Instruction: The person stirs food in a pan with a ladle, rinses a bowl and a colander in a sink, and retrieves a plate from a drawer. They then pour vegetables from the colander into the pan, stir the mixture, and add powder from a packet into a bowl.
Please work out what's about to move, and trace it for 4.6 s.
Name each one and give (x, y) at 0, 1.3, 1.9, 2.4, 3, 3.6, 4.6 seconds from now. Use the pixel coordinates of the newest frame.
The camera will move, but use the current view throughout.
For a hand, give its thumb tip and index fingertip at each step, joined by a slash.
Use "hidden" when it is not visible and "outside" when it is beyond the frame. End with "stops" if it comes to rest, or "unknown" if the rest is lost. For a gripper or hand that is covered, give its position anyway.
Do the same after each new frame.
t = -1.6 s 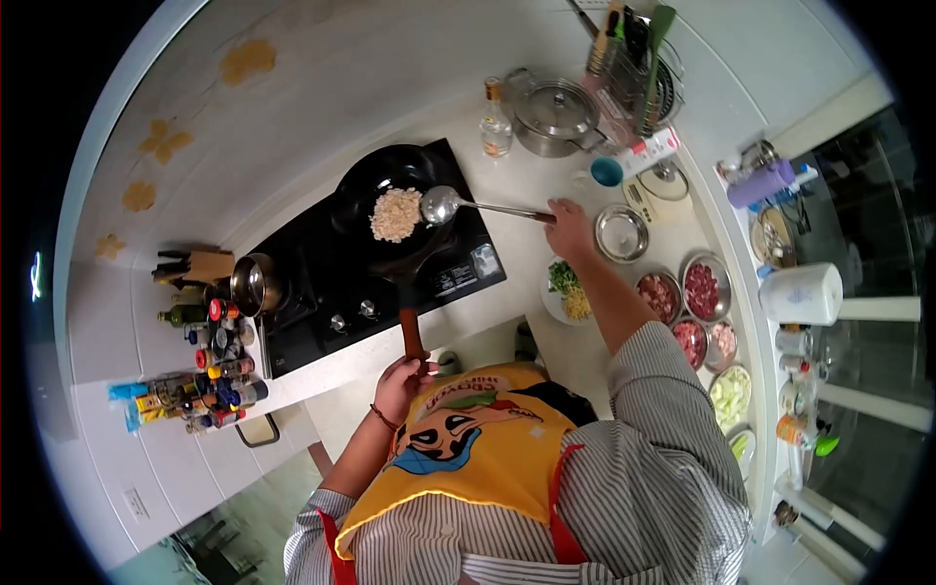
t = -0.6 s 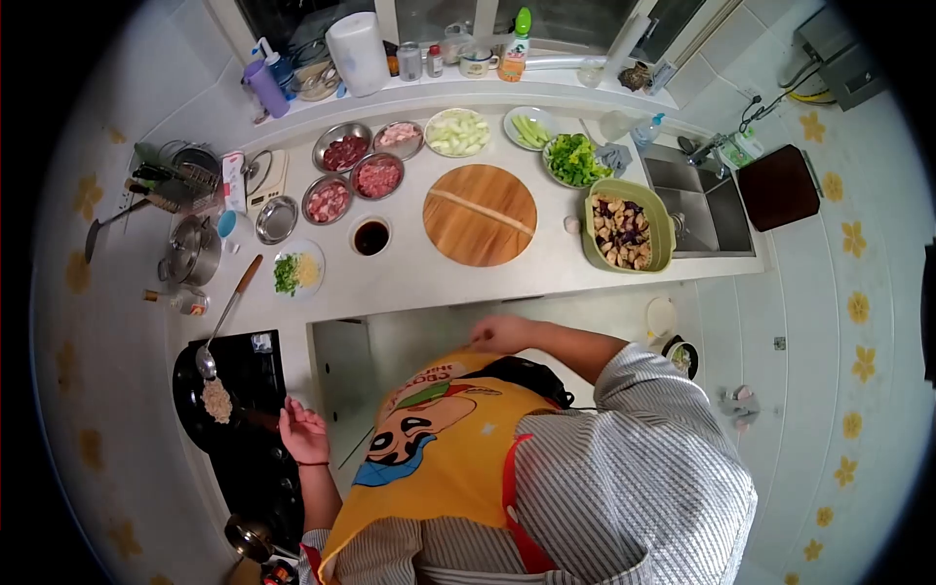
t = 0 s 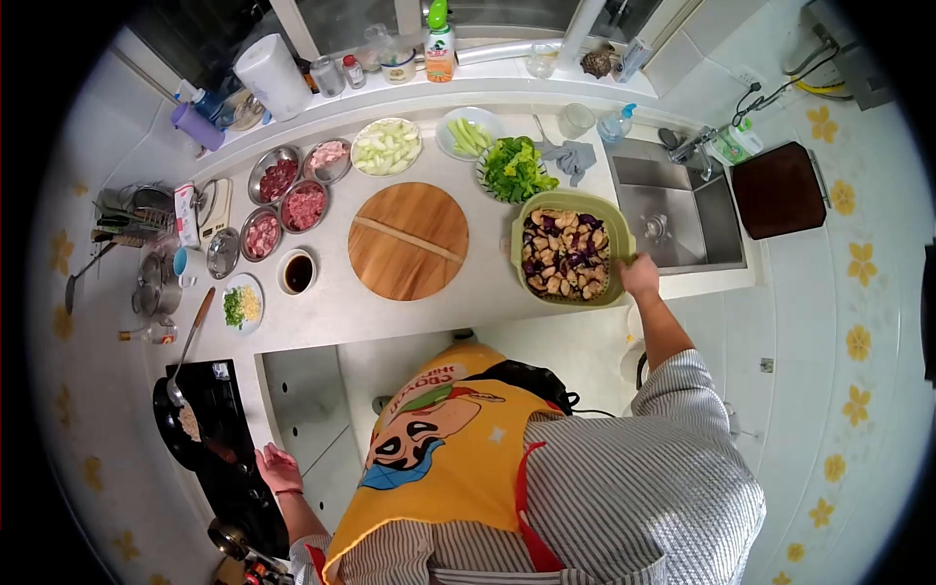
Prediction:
green plastic colander: (570, 250) (507, 285) (597, 266) (590, 241) (572, 228) (572, 228) hidden
round wooden lid: (408, 241) (408, 241) (408, 241) (408, 241) (408, 241) (408, 241) (259, 348)
small pale garlic bulb: (522, 238) (522, 238) (522, 238) (522, 238) (487, 235) (503, 69) hidden
left hand: (255, 449)/(266, 445) (374, 371)/(374, 372) (381, 402)/(378, 404) (368, 417)/(369, 418) (372, 454)/(374, 456) (402, 468)/(407, 471) (246, 460)/(249, 436)
right hand: (619, 262)/(637, 257) (565, 278)/(560, 275) (642, 276)/(638, 268) (618, 237)/(628, 224) (492, 246)/(490, 237) (483, 63)/(501, 56) (238, 361)/(224, 346)

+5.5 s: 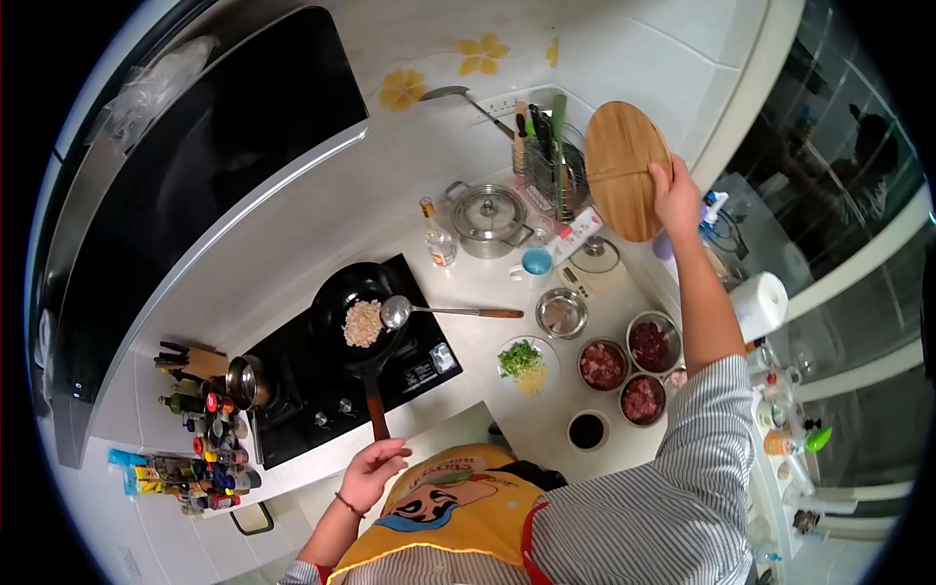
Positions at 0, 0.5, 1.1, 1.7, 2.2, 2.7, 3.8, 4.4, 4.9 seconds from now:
steel ladle with wooden handle: (446, 310) (446, 310) (438, 311) (396, 300) (364, 335) (368, 338) (365, 333) (396, 331) (394, 362)
black wok with wooden handle: (360, 316) (360, 316) (360, 316) (360, 316) (360, 316) (360, 316) (345, 324) (334, 329) (349, 341)
round wooden lid: (629, 170) (584, 160) (573, 165) stops
left hand: (400, 463)/(404, 445) (377, 477)/(377, 469) (373, 473)/(373, 461) (342, 413)/(330, 403) (360, 518)/(364, 514) (336, 474)/(339, 469) (369, 437)/(380, 438) (369, 442)/(379, 440) (369, 450)/(381, 443)
right hand: (656, 165)/(669, 154) (587, 128)/(599, 124) (485, 302)/(486, 288) (424, 313)/(419, 304) (371, 355)/(364, 347) (372, 358)/(368, 348) (370, 351)/(365, 341) (414, 374)/(404, 354) (408, 423)/(411, 395)

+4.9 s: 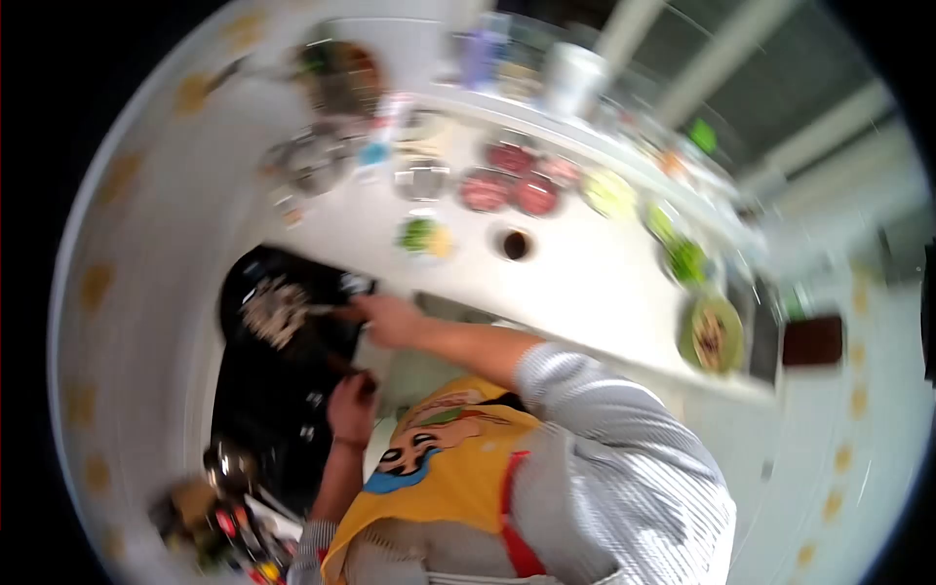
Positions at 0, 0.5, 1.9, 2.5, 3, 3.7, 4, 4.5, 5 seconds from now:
black wok with wooden handle: (272, 307) (323, 304) (250, 333) (248, 336) (248, 336) (245, 335) (256, 316) (299, 304) (277, 318)
green plastic colander: (712, 335) (712, 335) (316, 206) (211, 263) (185, 258) (216, 208) (377, 167) (683, 316) (684, 324)
left hand: (363, 391)/(367, 374) (358, 373)/(366, 366) (353, 380)/(356, 374) (351, 380)/(351, 372) (353, 382)/(353, 374) (351, 382)/(354, 375) (366, 388)/(363, 378) (354, 371)/(359, 364) (354, 374)/(367, 379)
right hand: (372, 328)/(356, 303) (710, 341)/(717, 347) (364, 173)/(359, 157) (186, 236)/(185, 235) (165, 239)/(165, 235) (199, 165)/(195, 160) (468, 132)/(463, 132) (704, 358)/(702, 358) (704, 337)/(713, 335)

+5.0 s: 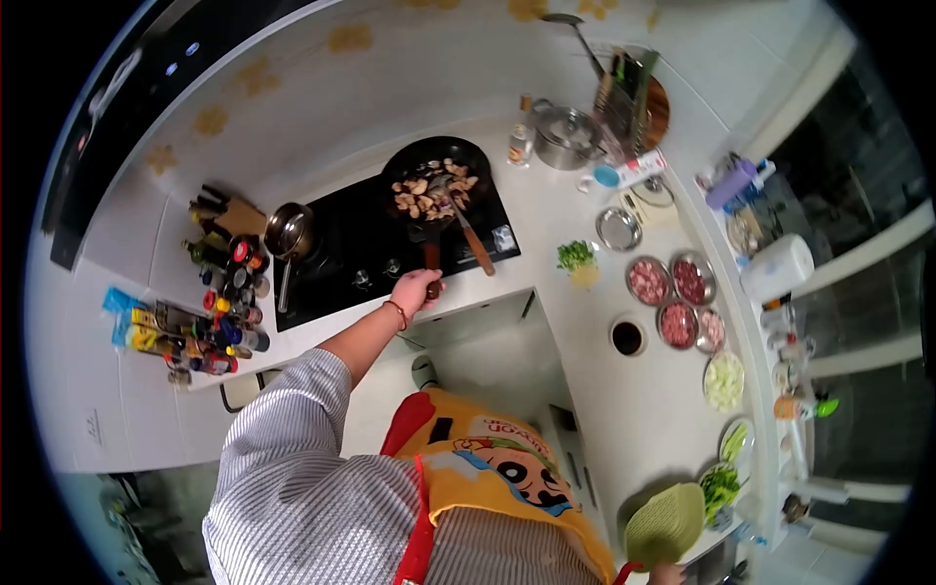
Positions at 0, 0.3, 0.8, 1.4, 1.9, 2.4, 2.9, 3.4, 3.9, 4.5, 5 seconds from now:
steel ladle with wooden handle: (464, 225) (464, 225) (462, 163) (462, 175) (464, 152) (464, 175) (454, 177) (455, 174) (454, 165) (447, 174) (444, 188)
black wok with wooden handle: (436, 184) (412, 180) (400, 173) (409, 166) (405, 160) stops
silver stove knob: (393, 268) (393, 268) (393, 268) (393, 268) (384, 261) (374, 252) stops
left hand: (437, 271)/(440, 285) (428, 273)/(435, 279) (425, 274)/(433, 280) (426, 272)/(433, 272) (399, 266)/(384, 255) (418, 258)/(425, 269) (426, 262)/(434, 274) (424, 261)/(430, 276) stops
right hand: (665, 550)/(673, 556) (503, 307)/(521, 271) (470, 175)/(467, 165) (482, 175)/(476, 168) (477, 158)/(475, 149) (475, 162)/(469, 157) (471, 168)/(463, 160) (467, 179)/(465, 171) (467, 166)/(464, 159) (461, 176)/(458, 171) (464, 178)/(458, 171)

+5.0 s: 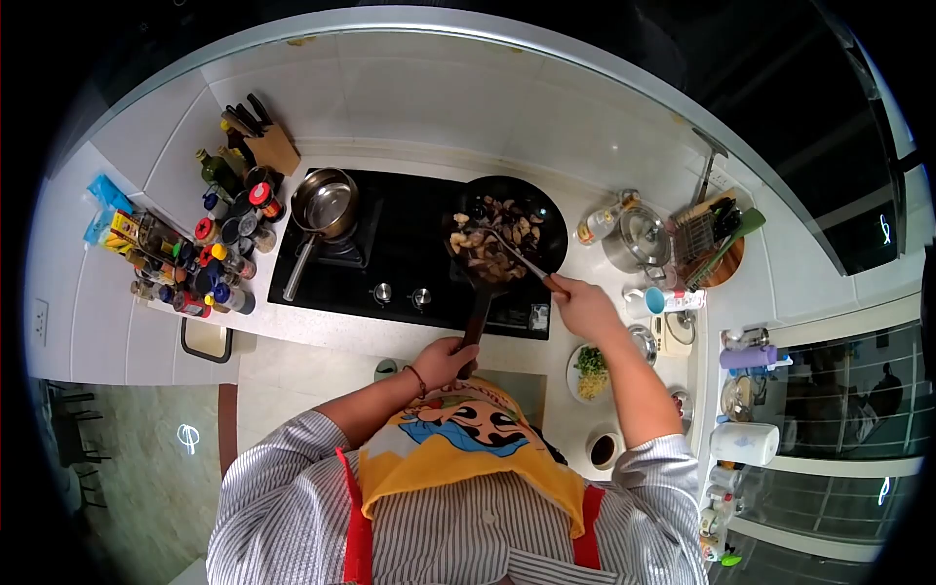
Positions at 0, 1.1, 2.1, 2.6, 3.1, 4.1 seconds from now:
steel ladle with wooden handle: (519, 257) (530, 267) (532, 247) (523, 231) (542, 270) (534, 247)
right hand: (563, 289)/(557, 273) (571, 303)/(567, 288) (565, 291)/(560, 272) (549, 267)/(551, 254) (589, 308)/(576, 286) (565, 288)/(563, 272)

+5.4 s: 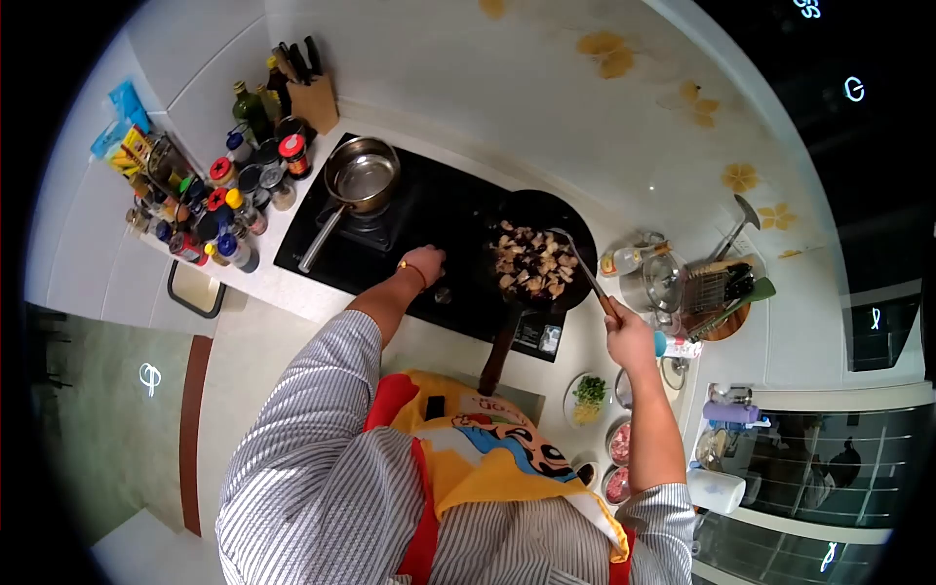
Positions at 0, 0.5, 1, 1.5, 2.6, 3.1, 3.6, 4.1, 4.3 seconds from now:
steel ladle with wooden handle: (585, 269) (591, 276) (584, 279) (600, 287) (646, 317) (592, 305) (602, 269) (611, 262) (608, 263)
left hand: (442, 268)/(441, 259) (464, 236)/(464, 229) (469, 210)/(471, 200) (485, 196)/(479, 192) (518, 364)/(514, 367) (518, 372)/(509, 378) (514, 380)/(508, 381) stops
right hand: (610, 318)/(611, 298) (611, 321)/(615, 304) (600, 319)/(604, 305) (617, 328)/(621, 314) (672, 352)/(665, 333) (627, 348)/(620, 335) (631, 315)/(627, 296) (623, 315)/(622, 296) (619, 317)/(621, 295)

